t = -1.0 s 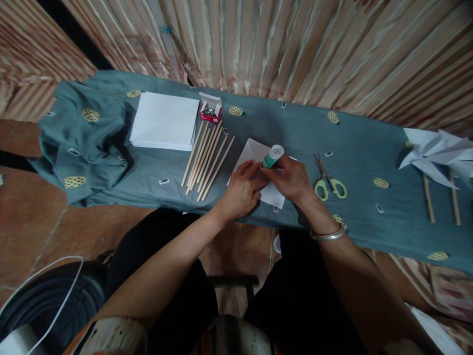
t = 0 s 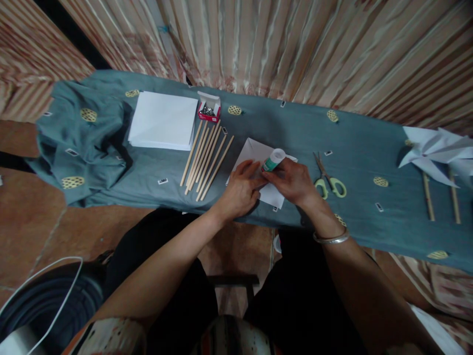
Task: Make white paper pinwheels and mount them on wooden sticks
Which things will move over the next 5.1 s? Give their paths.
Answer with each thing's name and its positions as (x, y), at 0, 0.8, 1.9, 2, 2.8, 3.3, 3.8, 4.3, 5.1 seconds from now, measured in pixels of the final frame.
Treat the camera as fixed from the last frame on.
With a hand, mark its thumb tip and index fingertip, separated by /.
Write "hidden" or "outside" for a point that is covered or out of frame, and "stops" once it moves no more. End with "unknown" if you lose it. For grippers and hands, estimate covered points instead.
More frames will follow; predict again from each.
green and white glue stick: (273, 161) (277, 156) (278, 156) (290, 151) (274, 160) (266, 166) (189, 149) (166, 159) (165, 160)
left hand: (254, 190)/(270, 182) (255, 191)/(269, 183) (255, 191)/(269, 182) (255, 191)/(269, 183) (259, 177)/(256, 147) (256, 180)/(261, 155) (191, 158)/(191, 146) (171, 168)/(161, 148) (263, 200)/(265, 190)
right hand: (264, 173)/(264, 169) (266, 170)/(268, 165) (265, 168)/(267, 165) (271, 164)/(274, 160) (279, 159)/(273, 157) (261, 170)/(260, 166) (280, 168)/(278, 164) (286, 204)/(279, 177) (280, 208)/(278, 172)

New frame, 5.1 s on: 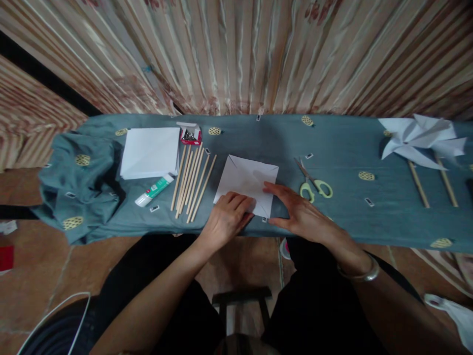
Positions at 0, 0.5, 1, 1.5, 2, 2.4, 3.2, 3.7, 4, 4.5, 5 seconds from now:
white paper square with diagonal cuts: (247, 184) (245, 184) (244, 183) (244, 183) (245, 183) (245, 183) (246, 184) (246, 185) (246, 184) (247, 185) (241, 197)
left hand: (252, 214)/(253, 203) (246, 205)/(249, 203) (246, 204)/(251, 202) (246, 203)/(250, 201) (247, 203)/(250, 202) (246, 202)/(250, 201) (245, 203)/(250, 202) (246, 204)/(250, 203) (246, 207)/(249, 201) (236, 206)/(244, 189) (213, 196)/(228, 181)
right hand: (270, 219)/(261, 185) (258, 200)/(257, 180) (253, 194)/(256, 174) (252, 194)/(252, 175) (253, 194)/(250, 176) (253, 195)/(248, 178) (251, 191)/(240, 177) (251, 202)/(241, 186) (267, 180)/(259, 167) (267, 171)/(267, 154) (276, 198)/(274, 184)

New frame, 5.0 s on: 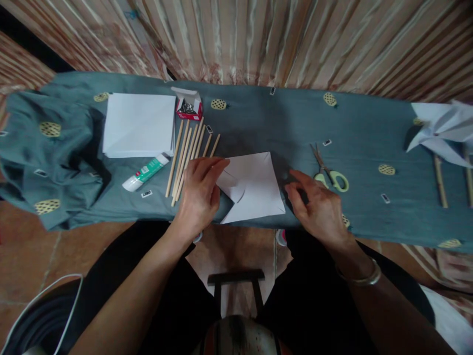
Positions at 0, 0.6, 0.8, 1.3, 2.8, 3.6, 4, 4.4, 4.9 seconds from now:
left hand: (216, 183)/(235, 166) (236, 200)/(242, 195) (237, 199)/(241, 194) (253, 220)/(259, 211) (238, 194)/(238, 195) (237, 196)/(239, 197) (238, 191)/(238, 194) stops
right hand: (288, 190)/(285, 173) (263, 202)/(251, 178) (256, 205)/(243, 182) (280, 192)/(275, 165) (265, 207)/(252, 184) (259, 203)/(246, 179) stops

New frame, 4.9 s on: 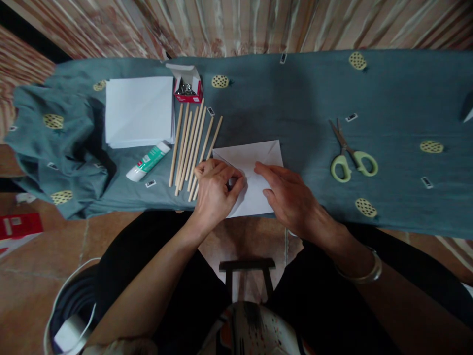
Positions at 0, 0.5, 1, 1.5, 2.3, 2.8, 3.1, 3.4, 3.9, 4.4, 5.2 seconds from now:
white paper square with diagonal cuts: (248, 177) (248, 177) (248, 177) (252, 180) (247, 171) (245, 169) (245, 167) stops
left hand: (243, 178)/(242, 183) (243, 178)/(241, 184) (239, 174)/(236, 166) (232, 169)/(232, 160) (251, 208)/(256, 205) (243, 203)/(249, 198) (240, 195)/(243, 191) (237, 190)/(239, 186) (239, 190)/(247, 182) (244, 197)/(254, 195) (242, 190)/(250, 182)
right hand: (267, 191)/(252, 166) (264, 196)/(245, 172) (262, 188)/(243, 172) (282, 163)/(269, 151) (286, 189)/(269, 169) (267, 204)/(255, 180) (259, 191)/(254, 169) (257, 186)/(248, 169) (257, 195)/(239, 178) (256, 185)/(255, 162) (254, 186)/(244, 166)

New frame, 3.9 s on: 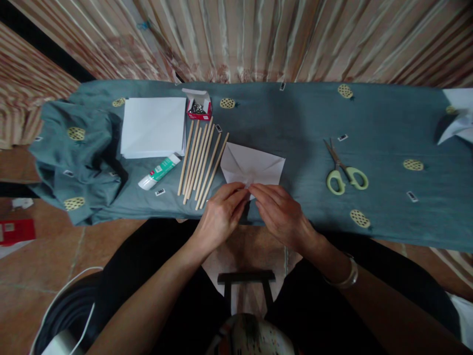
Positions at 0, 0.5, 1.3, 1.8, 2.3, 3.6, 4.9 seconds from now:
white paper square with diagonal cuts: (251, 177) (251, 178) (251, 177) (251, 177) (251, 177) (251, 176) (273, 183)
left hand: (245, 199)/(252, 192) (249, 206)/(258, 204) (247, 200)/(254, 192) (248, 199)/(255, 193) (248, 199)/(257, 194) (243, 205)/(254, 197) (245, 194)/(262, 183)
right hand: (261, 205)/(245, 189) (260, 196)/(259, 174) (259, 196)/(249, 178) (259, 196)/(249, 176) (258, 196)/(249, 176) (251, 194)/(238, 182) (300, 182)/(302, 162)

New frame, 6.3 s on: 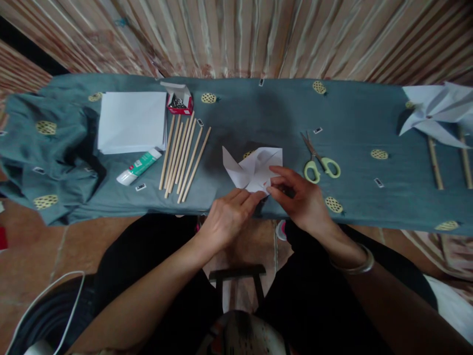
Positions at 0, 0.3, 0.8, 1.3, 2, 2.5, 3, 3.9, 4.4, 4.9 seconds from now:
left hand: (254, 204)/(261, 196) (256, 206)/(259, 201) (256, 206)/(259, 202) (255, 207)/(260, 202) (255, 205)/(258, 202) (254, 204)/(257, 203) (254, 205)/(257, 203) (255, 204)/(256, 205) (245, 203)/(248, 199) (247, 208)/(250, 199)
right hand: (269, 188)/(267, 169) (266, 187)/(261, 167) (261, 186)/(256, 172) (262, 186)/(255, 173) (261, 185)/(253, 176) (262, 185)/(252, 175) (261, 185)/(252, 177) (260, 197)/(246, 179) (262, 201)/(248, 179) (281, 164)/(276, 140)

